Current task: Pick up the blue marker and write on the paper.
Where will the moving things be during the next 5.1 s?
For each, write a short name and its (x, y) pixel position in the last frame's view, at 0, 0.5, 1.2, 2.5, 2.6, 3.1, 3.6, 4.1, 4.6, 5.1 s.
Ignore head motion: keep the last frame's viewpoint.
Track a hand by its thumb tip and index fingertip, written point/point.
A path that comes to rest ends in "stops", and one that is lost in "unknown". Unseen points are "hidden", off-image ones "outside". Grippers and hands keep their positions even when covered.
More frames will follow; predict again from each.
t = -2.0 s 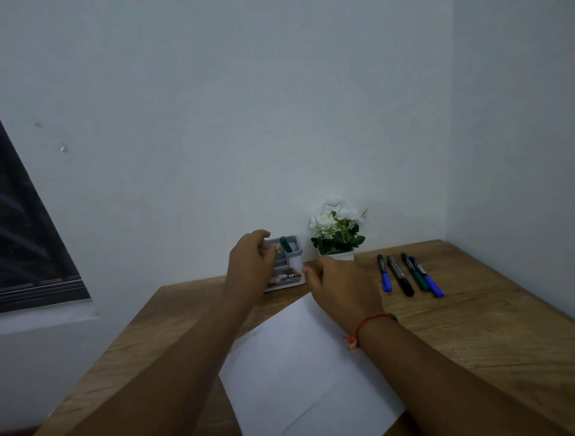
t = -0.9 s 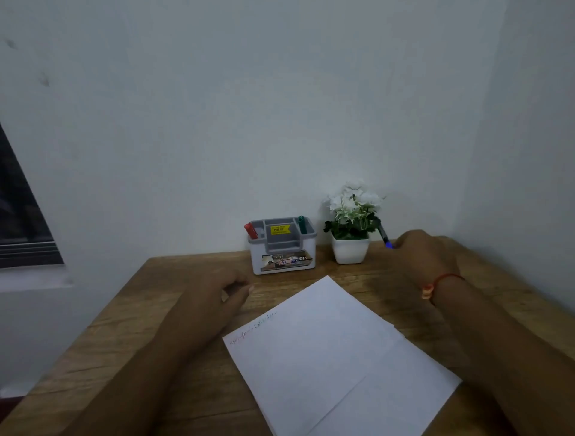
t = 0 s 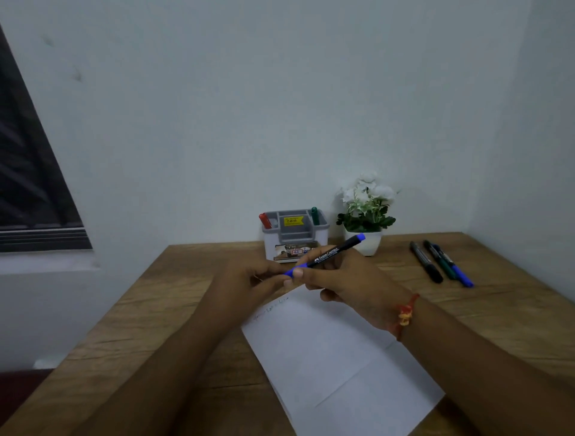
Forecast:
blue marker with black barrel: (325, 256) (322, 263) (326, 268) (317, 277) (318, 277) (316, 278) (318, 275) stops
blue marker cap: (296, 271) (292, 274) (260, 286) hidden hidden hidden hidden hidden hidden hidden
left hand: (287, 278)/(293, 268) (287, 280)/(294, 266) (270, 291)/(264, 280) (283, 316)/(286, 299) stops
right hand: (293, 266)/(295, 267) (302, 260)/(296, 272) (306, 262)/(297, 272) (301, 296)/(296, 295) (301, 295)/(296, 295) (298, 294)/(300, 298) (299, 290)/(303, 298) (300, 296)/(296, 296) (299, 293)/(301, 296) (299, 292)/(304, 297)

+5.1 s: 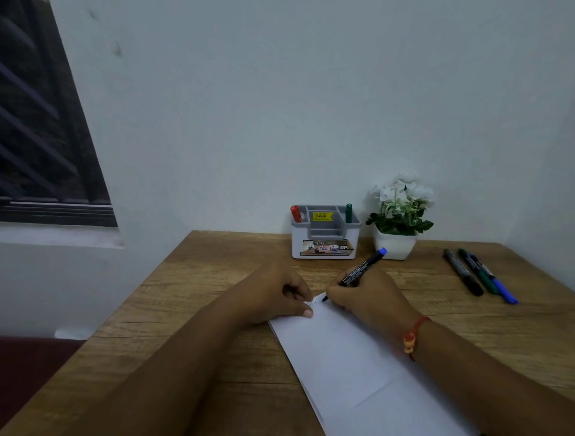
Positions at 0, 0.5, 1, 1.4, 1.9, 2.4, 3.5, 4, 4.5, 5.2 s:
blue marker with black barrel: (356, 274) (356, 273) (356, 271) (359, 272) (359, 268) (357, 269) (370, 274) stops
right hand: (330, 291)/(334, 297) (330, 287)/(338, 298) (332, 288)/(335, 292) (333, 287)/(337, 292) (333, 286)/(339, 291) (332, 289)/(337, 292) (344, 283)/(339, 286) (342, 286)/(343, 292) (343, 286)/(343, 288) (344, 285)/(344, 286)

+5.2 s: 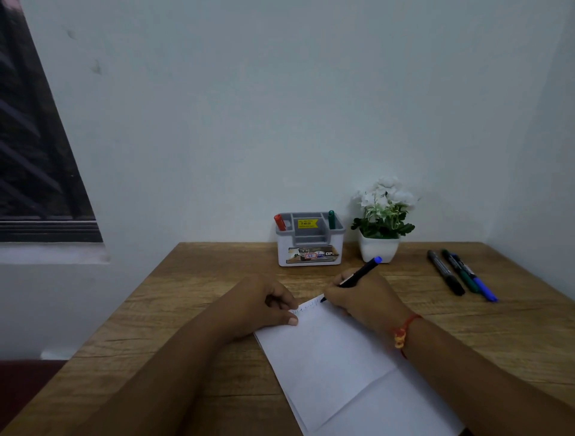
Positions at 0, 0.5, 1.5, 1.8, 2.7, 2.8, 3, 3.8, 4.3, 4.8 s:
blue marker with black barrel: (352, 279) (352, 278) (348, 270) (349, 266) (361, 261) (360, 260) (348, 257) (333, 263) (330, 266) (281, 197)
blue marker cap: hidden hidden hidden hidden (273, 283) (272, 271) (280, 265) (299, 273) (300, 275) (264, 194)
left hand: (297, 319)/(300, 305) (297, 319)/(300, 304) (297, 319)/(300, 304) (297, 320)/(299, 304) (275, 283)/(277, 275) (273, 272)/(275, 260) (280, 269)/(284, 256) (299, 279)/(304, 265) (295, 281)/(302, 268) (264, 199)/(263, 184)
right hand: (328, 291)/(329, 292) (330, 290)/(327, 289) (327, 287)/(331, 293) (328, 286)/(331, 288) (339, 261)/(330, 270) (337, 258)/(332, 264) (340, 252)/(328, 258) (326, 255)/(325, 262) (319, 261)/(320, 272) (319, 266)/(328, 287)

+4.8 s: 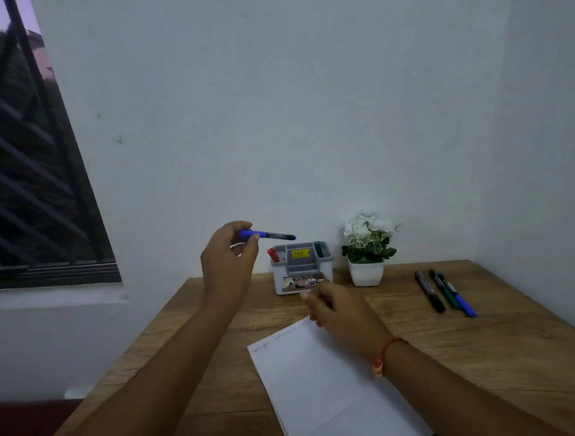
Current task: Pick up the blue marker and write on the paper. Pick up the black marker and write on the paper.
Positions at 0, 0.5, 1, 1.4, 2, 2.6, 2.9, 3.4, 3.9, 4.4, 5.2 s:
blue marker with black barrel: (267, 235) (272, 248) (281, 257) stops
blue marker cap: (252, 234) (267, 235) (281, 256) stops
thick black marker: (429, 291) (429, 291) (429, 291) (421, 285) (410, 276) (341, 276) (329, 288) (328, 291) (331, 288) (344, 286) (346, 294)
black marker cap: (438, 304) (438, 304) (438, 304) hidden hidden (312, 286) (300, 298) (294, 300) (286, 300) (268, 296) hidden
left hand: (252, 238)/(250, 226) (272, 239)/(263, 225) (279, 271)/(259, 247) (277, 312)/(278, 303) (283, 310)/(284, 301) (300, 303)/(296, 284) (300, 305)/(301, 292) (298, 306)/(301, 293) (295, 306)/(299, 294) (275, 299)/(272, 293) (297, 312)/(294, 309)
right hand: (303, 293)/(313, 311) (299, 302)/(308, 308) (305, 295)/(316, 301) (400, 275)/(411, 277) (415, 282)/(420, 283) (325, 278)/(326, 279) (310, 283)/(312, 288) (312, 283)/(300, 290) (315, 277)/(299, 284) (337, 257)/(318, 290) (325, 293)/(325, 301)

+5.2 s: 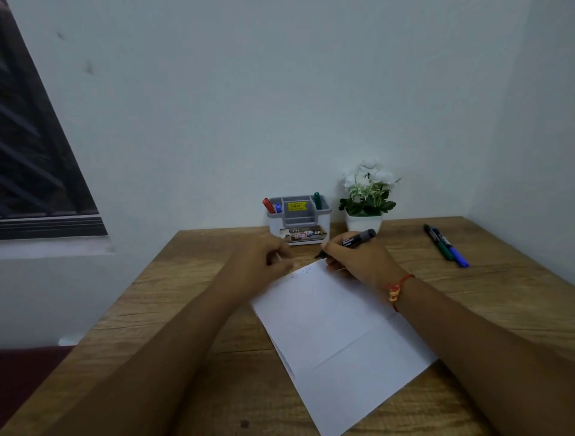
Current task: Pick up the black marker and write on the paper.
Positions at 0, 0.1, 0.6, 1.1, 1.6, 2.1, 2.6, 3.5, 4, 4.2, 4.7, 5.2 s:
left hand: (297, 261)/(294, 258) (306, 283)/(304, 270) (304, 291)/(302, 273) (304, 290)/(302, 272) (295, 291)/(294, 267) (284, 292)/(288, 268) stops
right hand: (325, 243)/(325, 252) (322, 249)/(325, 255) (324, 256)/(330, 266) (326, 258)/(332, 269) (328, 259)/(335, 269) (328, 258)/(334, 265) (329, 258)/(335, 265) (332, 256)/(339, 263) (337, 249)/(342, 259) (332, 252)/(338, 263) stops

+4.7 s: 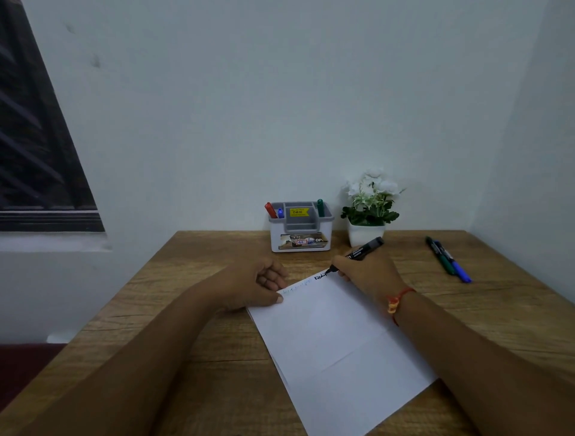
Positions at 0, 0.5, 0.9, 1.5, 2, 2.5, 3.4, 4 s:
thick black marker: (356, 255) (355, 256) (359, 253) (359, 254) (359, 254) (358, 255) (364, 238) (341, 242)
black marker cap: hidden hidden hidden hidden hidden hidden (269, 268) (268, 254)
left hand: (282, 299)/(288, 276) (283, 298)/(287, 276) (283, 299)/(289, 277) (282, 300)/(288, 277) (283, 299)/(289, 277) (284, 300)/(289, 277) (257, 251)/(258, 244) (273, 259)/(273, 248)
right hand: (336, 261)/(340, 272) (337, 262)/(340, 273) (338, 259)/(345, 271) (339, 261)/(347, 272) (340, 261)/(348, 270) (339, 262)/(347, 271) (336, 234)/(345, 244) (328, 234)/(325, 242)

